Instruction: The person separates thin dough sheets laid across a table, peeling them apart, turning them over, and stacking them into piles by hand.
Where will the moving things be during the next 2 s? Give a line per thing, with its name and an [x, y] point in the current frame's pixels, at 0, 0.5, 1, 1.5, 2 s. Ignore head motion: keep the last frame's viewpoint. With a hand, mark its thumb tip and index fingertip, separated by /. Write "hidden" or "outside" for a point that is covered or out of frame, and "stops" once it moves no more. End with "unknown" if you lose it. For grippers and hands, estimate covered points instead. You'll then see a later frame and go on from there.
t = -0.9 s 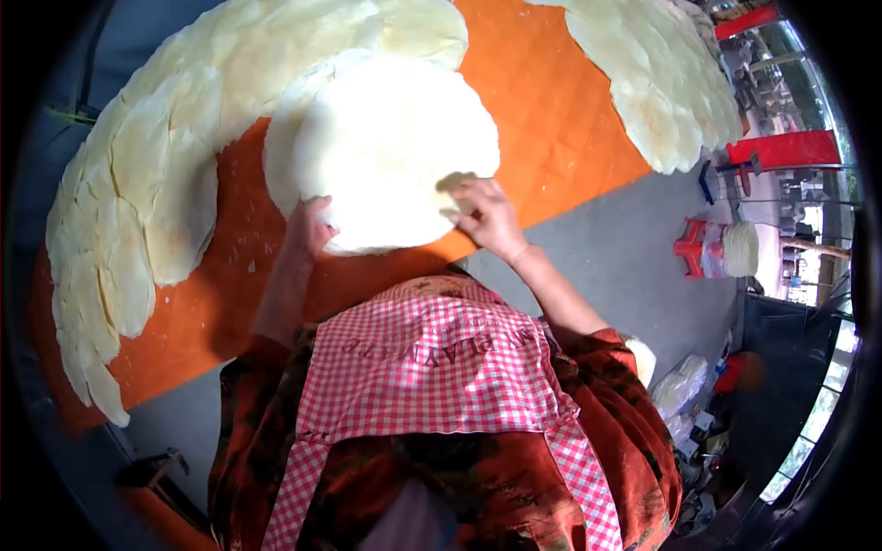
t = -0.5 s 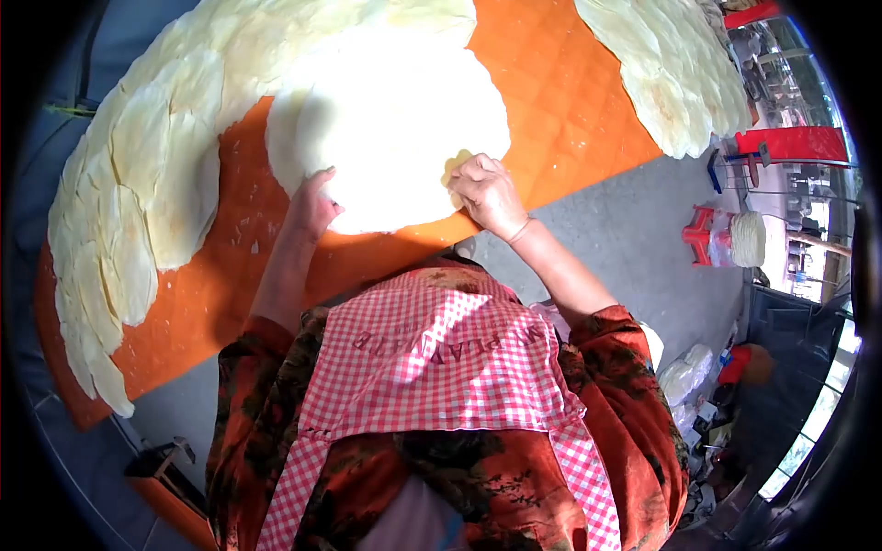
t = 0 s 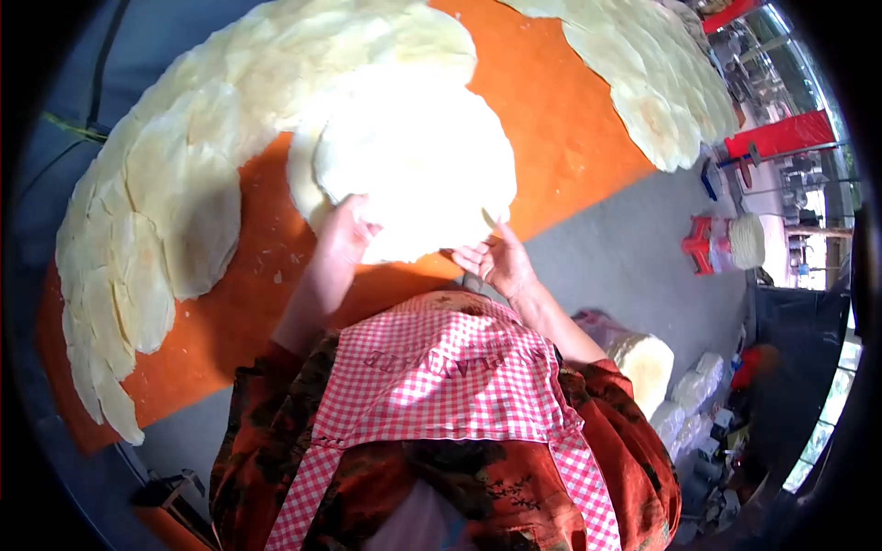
stack of round pale dough sheets: [416, 168] [427, 178] [534, 124] [570, 145] [574, 144]
left hand: [369, 197]/[368, 187] [349, 188]/[349, 188] [426, 165]/[431, 134] [531, 155]/[513, 138] [540, 139]/[524, 136]
right hand: [498, 219]/[474, 226] [506, 193]/[492, 191] [613, 115]/[609, 93] [614, 167]/[610, 164] [614, 170]/[611, 164]

